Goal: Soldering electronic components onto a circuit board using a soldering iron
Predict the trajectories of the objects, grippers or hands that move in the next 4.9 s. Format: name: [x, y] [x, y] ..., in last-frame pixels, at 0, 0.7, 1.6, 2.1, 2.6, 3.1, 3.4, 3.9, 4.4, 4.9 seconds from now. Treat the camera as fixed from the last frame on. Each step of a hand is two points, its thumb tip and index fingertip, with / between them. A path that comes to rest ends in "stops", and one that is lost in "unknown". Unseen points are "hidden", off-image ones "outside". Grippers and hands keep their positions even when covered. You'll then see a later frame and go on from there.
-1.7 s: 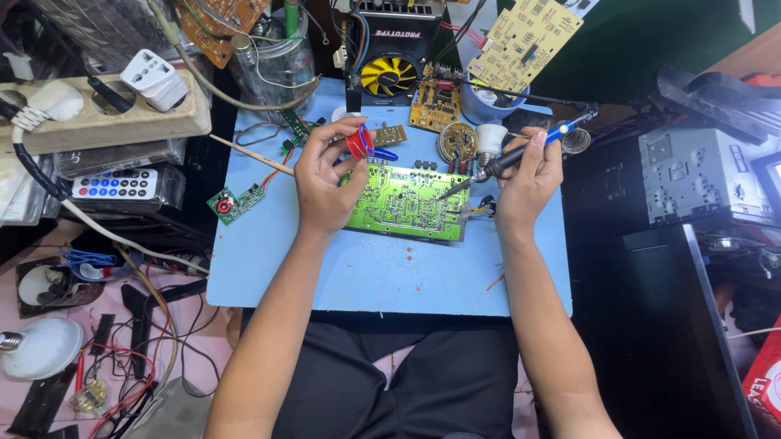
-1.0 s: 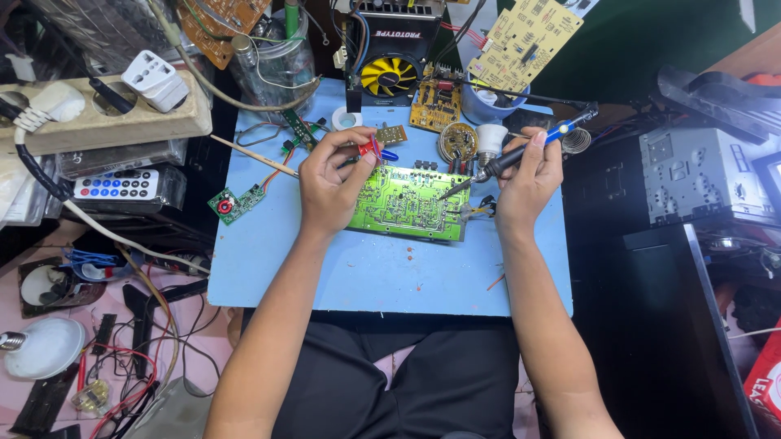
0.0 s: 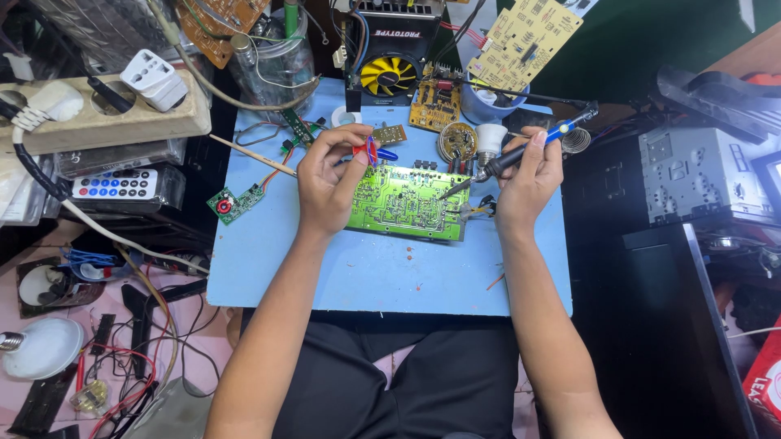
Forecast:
red solder wire spool with blue label: [365, 151] [360, 150] [357, 147] [346, 135] [352, 132] [352, 135] [351, 136] [358, 141] [357, 144] [345, 139]
left hand: [364, 151]/[360, 147] [347, 142]/[347, 140] [342, 136]/[353, 138] [355, 140]/[342, 122] [369, 148]/[371, 131] [357, 141]/[364, 125] [366, 144]/[366, 129] [371, 149]/[358, 116] [375, 156]/[360, 125] [361, 152]/[347, 119]

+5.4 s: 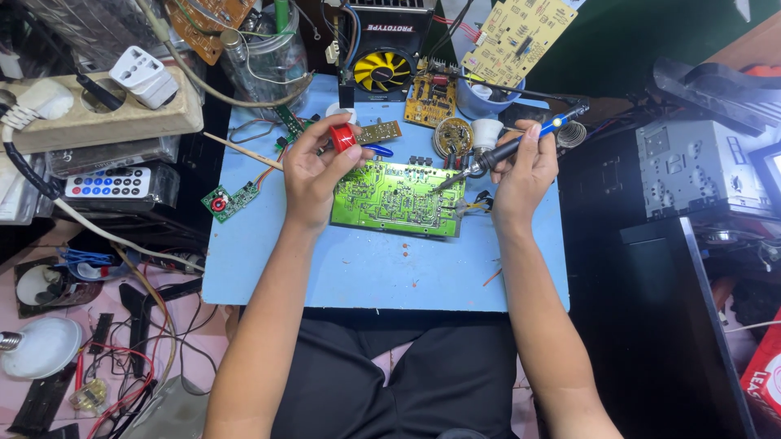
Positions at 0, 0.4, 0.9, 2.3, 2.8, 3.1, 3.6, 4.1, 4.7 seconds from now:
blue and black soldering iron: [508, 149] [504, 148] [493, 151] hidden hidden hidden [487, 152] [494, 148] [498, 151]
red solder wire spool with blue label: [343, 137] [360, 150] [384, 163] hidden [398, 169] [398, 170] [377, 152] [371, 149] [383, 149]
left hand: [358, 151]/[347, 117] [379, 162]/[365, 135] [394, 175]/[390, 144] unknown
right hand: [536, 130]/[517, 124] [529, 129]/[506, 128] [512, 130]/[497, 137] unknown

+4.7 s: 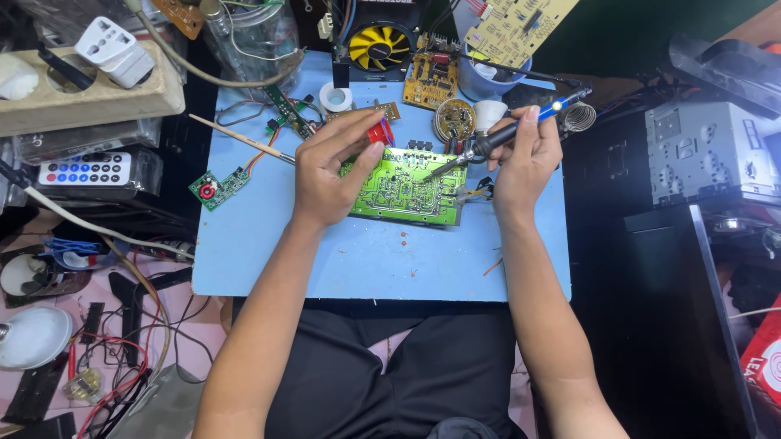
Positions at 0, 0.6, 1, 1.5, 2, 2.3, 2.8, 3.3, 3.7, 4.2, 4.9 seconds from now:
red solder wire spool with blue label: [381, 133] [401, 151] [401, 150] [403, 153] [405, 155] [406, 155] [407, 157] [399, 147] [391, 141] stops
left hand: [381, 146]/[382, 115] [405, 170]/[397, 141] [404, 168]/[396, 140] [407, 169]/[399, 143] [408, 171]/[403, 145] [409, 170]/[404, 145] [410, 171]/[405, 145] [403, 165]/[396, 137] [397, 157]/[386, 129] stops

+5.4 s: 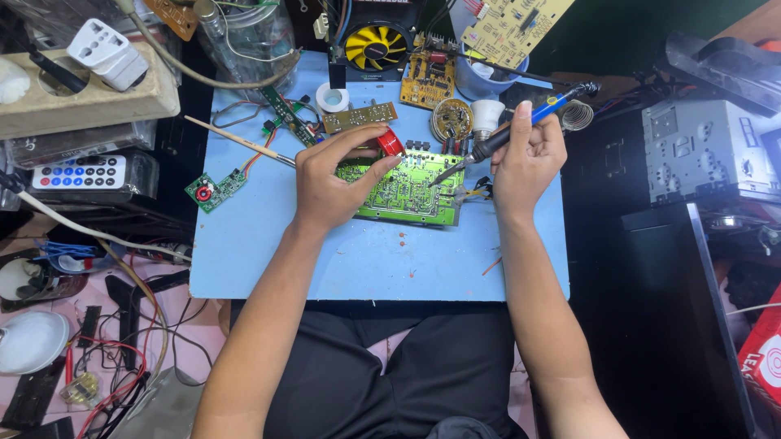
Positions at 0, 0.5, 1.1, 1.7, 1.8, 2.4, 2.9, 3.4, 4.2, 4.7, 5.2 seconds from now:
red solder wire spool with blue label: [389, 144] [390, 144] [386, 139] [384, 139] [384, 139] [384, 139] [384, 139] [384, 140] [336, 109] [335, 117] [334, 115]
left hand: [396, 159]/[385, 133] [396, 159]/[385, 132] [393, 155]/[381, 128] [392, 155]/[380, 129] [392, 154]/[380, 128] [392, 155]/[380, 129] [392, 154]/[380, 128] [391, 154]/[378, 128] [342, 128]/[324, 97] [336, 131]/[323, 106] [328, 125]/[325, 99]
right hand: [527, 108]/[511, 121] [536, 107]/[516, 121] [550, 113]/[524, 94] [555, 116]/[530, 93] [555, 116]/[530, 93] [552, 115]/[526, 94] [558, 115]/[531, 94] [560, 115]/[535, 96] [554, 113]/[529, 111] stops

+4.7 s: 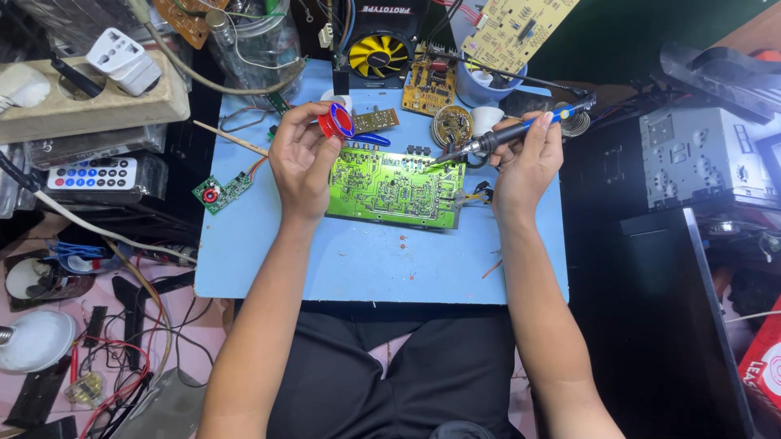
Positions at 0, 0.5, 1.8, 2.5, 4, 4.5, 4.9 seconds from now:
blue and black soldering iron: [509, 134] [506, 134] [517, 127] [573, 86] [500, 84] [603, 37] [751, 20]
red solder wire spool with blue label: [337, 122] [336, 120] [335, 113] [267, 155] [246, 148] [252, 151] [255, 143]
left hand: [337, 136]/[325, 111] [329, 129]/[327, 105] [340, 129]/[322, 121] [276, 163]/[255, 153] [255, 170]/[231, 148] [262, 164]/[238, 145] [263, 164]/[239, 143]
right hand: [549, 119]/[525, 117] [545, 119]/[522, 117] [537, 111]/[522, 111] [549, 82]/[550, 81] [504, 87]/[509, 88] [586, 50]/[584, 48] [726, 32]/[715, 15]

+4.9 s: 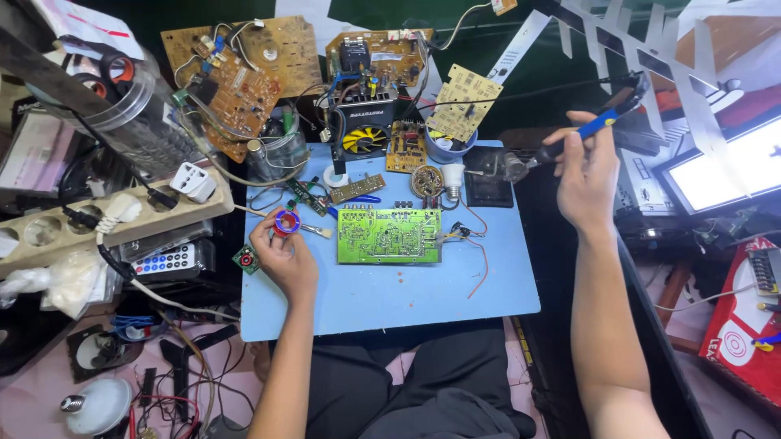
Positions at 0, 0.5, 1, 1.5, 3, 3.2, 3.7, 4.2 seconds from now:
blue and black soldering iron: [564, 144] [563, 171] [532, 185] [523, 175] stops
red solder wire spool with blue label: [286, 223] [287, 225] [288, 227] [287, 225] [430, 227] [443, 238] [453, 241] [453, 225]
left hand: [292, 236]/[275, 225] [295, 238]/[277, 226] [294, 236]/[276, 227] [295, 239]/[277, 225] [376, 218]/[394, 212] [383, 217]/[397, 213] [334, 186]/[354, 180] [341, 200]/[364, 195]
right hand: [575, 131]/[570, 118] [558, 174]/[560, 165] [522, 183]/[527, 177] [516, 171]/[524, 169] [416, 231]/[415, 214] [420, 231]/[427, 230] [425, 242]/[423, 233] [430, 220]/[427, 204]

